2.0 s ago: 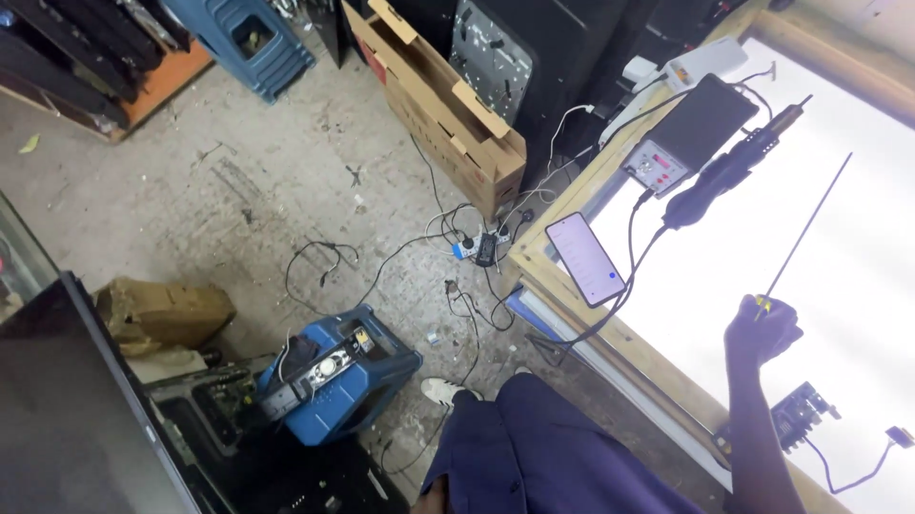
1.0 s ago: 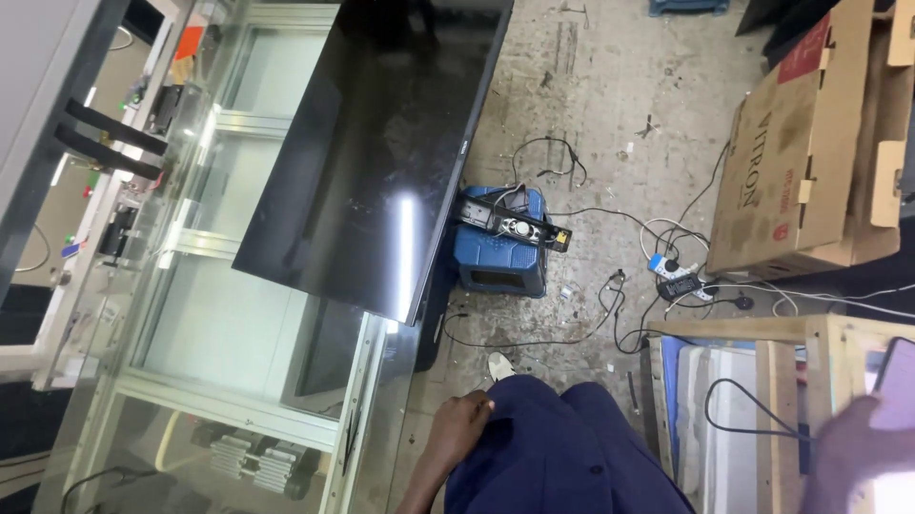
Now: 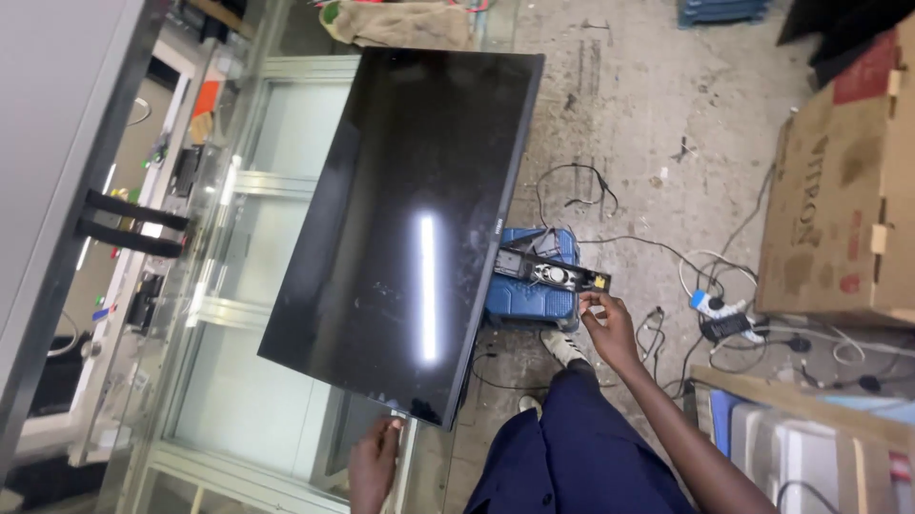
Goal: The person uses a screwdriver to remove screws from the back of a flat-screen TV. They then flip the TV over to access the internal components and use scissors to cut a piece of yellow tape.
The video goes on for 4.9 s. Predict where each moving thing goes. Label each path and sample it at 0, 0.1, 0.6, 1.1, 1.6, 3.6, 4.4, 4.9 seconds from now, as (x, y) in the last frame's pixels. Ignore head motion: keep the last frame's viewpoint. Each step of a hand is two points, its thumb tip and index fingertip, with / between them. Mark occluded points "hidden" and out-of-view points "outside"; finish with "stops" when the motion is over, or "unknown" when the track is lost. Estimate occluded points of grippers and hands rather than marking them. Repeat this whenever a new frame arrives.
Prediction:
black flat-screen TV: (412, 228) (412, 228) (421, 217) (425, 223) (421, 220) (423, 107) (391, 95) (256, 213)
left hand: (396, 425)/(402, 424) (376, 401)/(384, 399) (300, 270)/(294, 264) (305, 251)/(310, 255) (315, 214)/(322, 212) (215, 111)/(201, 91) (175, 191)/(177, 172) outside
right hand: (584, 309)/(580, 308) (566, 269)/(563, 263) (545, 145)/(533, 149) (547, 140)/(539, 144) (537, 135)/(533, 140) unknown

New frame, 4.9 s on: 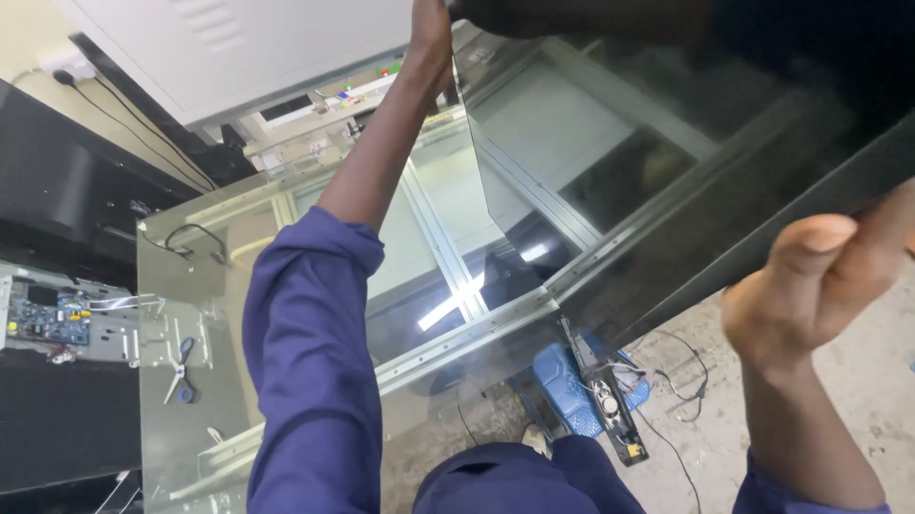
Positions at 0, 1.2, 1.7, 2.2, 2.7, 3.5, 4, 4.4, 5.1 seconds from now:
black flat-screen TV: (665, 157) (388, 366) (447, 349) (478, 332) (486, 328) (470, 329) (470, 291) (493, 263) (524, 286)
left hand: outside (164, 343)/(176, 329) (244, 343)/(257, 347) (263, 341)/(277, 355) (275, 338)/(279, 353) (243, 328)/(256, 327) (212, 243)/(203, 265) (238, 217)/(262, 229) (322, 294)/(331, 296)
right hand: (838, 224)/outside outside outside (347, 506)/(321, 503) (353, 498)/(321, 498) (332, 506)/(310, 498) (333, 479)/(314, 476) (374, 442)/(343, 443) (408, 444)/(387, 443)

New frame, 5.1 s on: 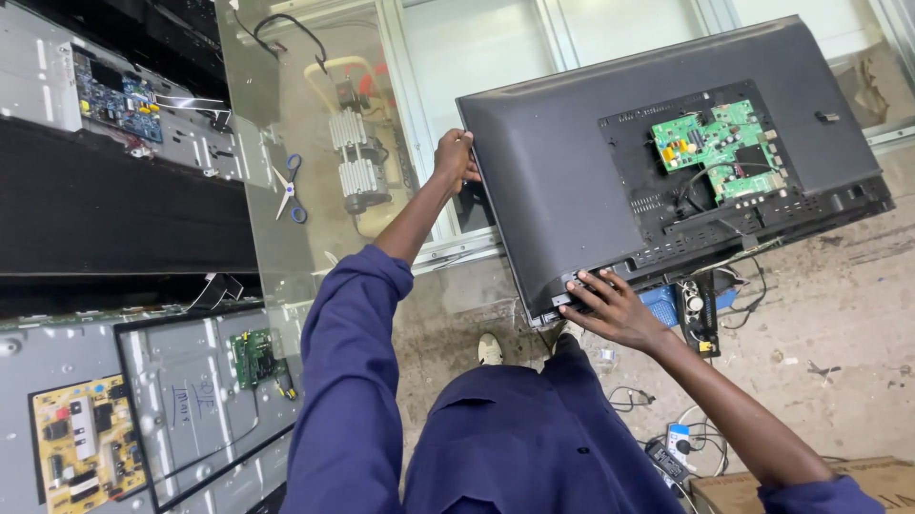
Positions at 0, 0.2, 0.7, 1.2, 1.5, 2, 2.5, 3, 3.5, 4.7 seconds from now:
black flat-screen TV: (672, 168) (680, 169) (683, 165) (678, 173) (661, 172) (635, 178) stops
left hand: (468, 136)/(474, 141) (479, 149)/(485, 155) (482, 153)/(480, 161) (481, 153)/(476, 158) (483, 183)/(470, 185) (482, 269)/(468, 243) (491, 271)/(475, 249) (672, 275)/(662, 274) (700, 252)/(687, 251) (690, 252)/(674, 247)
right hand: (579, 314)/(559, 309) (585, 311)/(567, 306) (586, 300)/(566, 298) (579, 297)/(563, 296) (564, 294)/(550, 290) (559, 289)/(552, 286) (582, 298)/(571, 277) (752, 244)/(762, 238) (752, 236)/(765, 229) (751, 234)/(766, 227)

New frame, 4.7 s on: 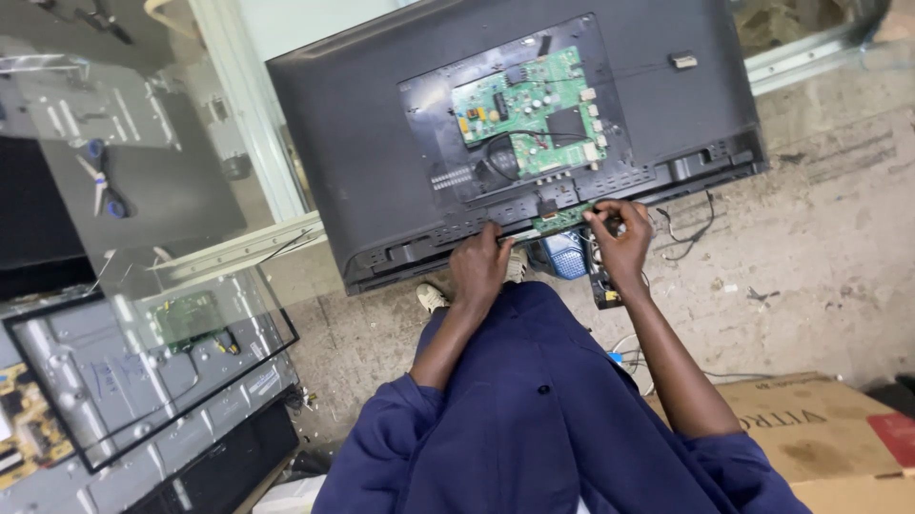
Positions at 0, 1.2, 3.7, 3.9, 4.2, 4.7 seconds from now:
left hand: (513, 240)/(497, 235) outside unknown
right hand: (585, 215)/(599, 208) (209, 487)/(219, 475) outside outside outside outside

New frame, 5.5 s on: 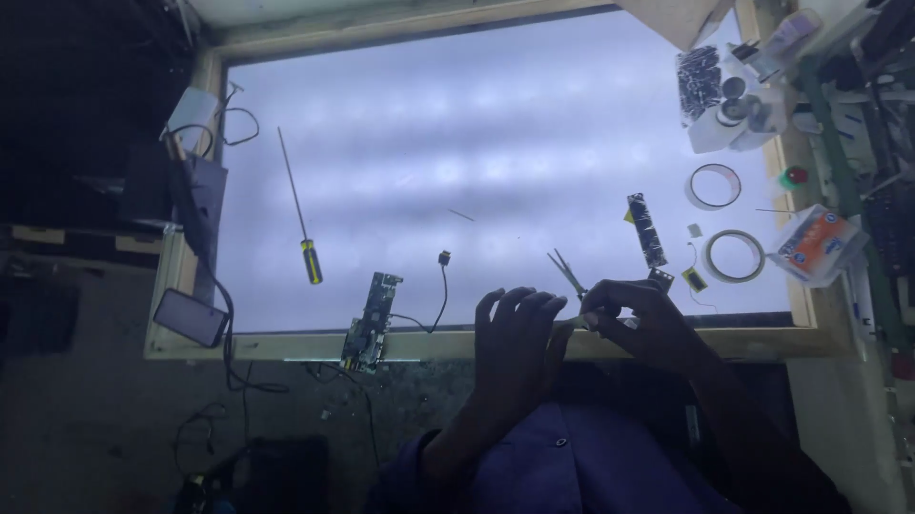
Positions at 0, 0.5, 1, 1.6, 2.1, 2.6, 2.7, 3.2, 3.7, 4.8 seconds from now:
strip of yellow tape: (575, 323) (413, 510) outside (497, 422) (510, 442) (481, 460) (467, 463) (422, 461) (440, 431) outside
left hand: (564, 335)/(560, 318) (397, 513)/outside (436, 501)/(441, 508) (475, 423)/(482, 425) (492, 462)/(493, 456) (475, 477)/(465, 485) (457, 462)/(446, 488) (421, 454)/(450, 461) (415, 451)/(441, 446) outside
right hand: (586, 316)/(583, 320) outside outside (478, 434)/(475, 430) (491, 465)/(494, 473) (478, 468)/(513, 459) (466, 453)/(499, 450) (435, 451)/(460, 449) (446, 404)/(464, 421) outside

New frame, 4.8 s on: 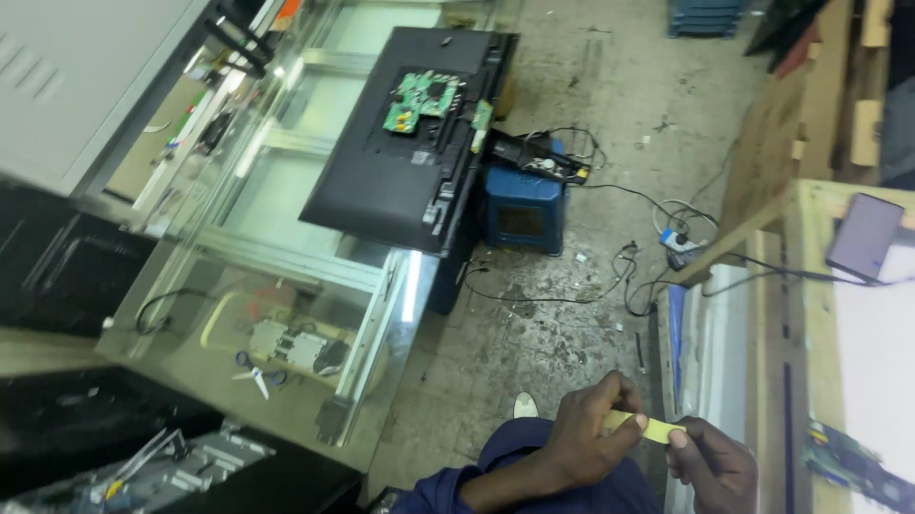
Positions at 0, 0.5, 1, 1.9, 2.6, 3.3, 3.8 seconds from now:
strip of yellow tape: (646, 427) (544, 353) (529, 273) (262, 433) (211, 436) (227, 392) (244, 385)
blue-handled scissors: (259, 374) (259, 374) (259, 374) (246, 376) (294, 393) (307, 405) (295, 404)
left hand: (642, 419)/(633, 411) (513, 352)/(518, 350) (501, 276)/(500, 293) (264, 440)/(274, 438) (203, 438)/(216, 439) (233, 401)/(237, 398) (248, 394)/(255, 391)
right hand: (675, 432)/(668, 455) (567, 348)/(568, 358) (554, 266)/(555, 283) (264, 373)/(252, 379) (289, 367)/(288, 371) (312, 400)/(309, 407) (281, 392)/(282, 417)

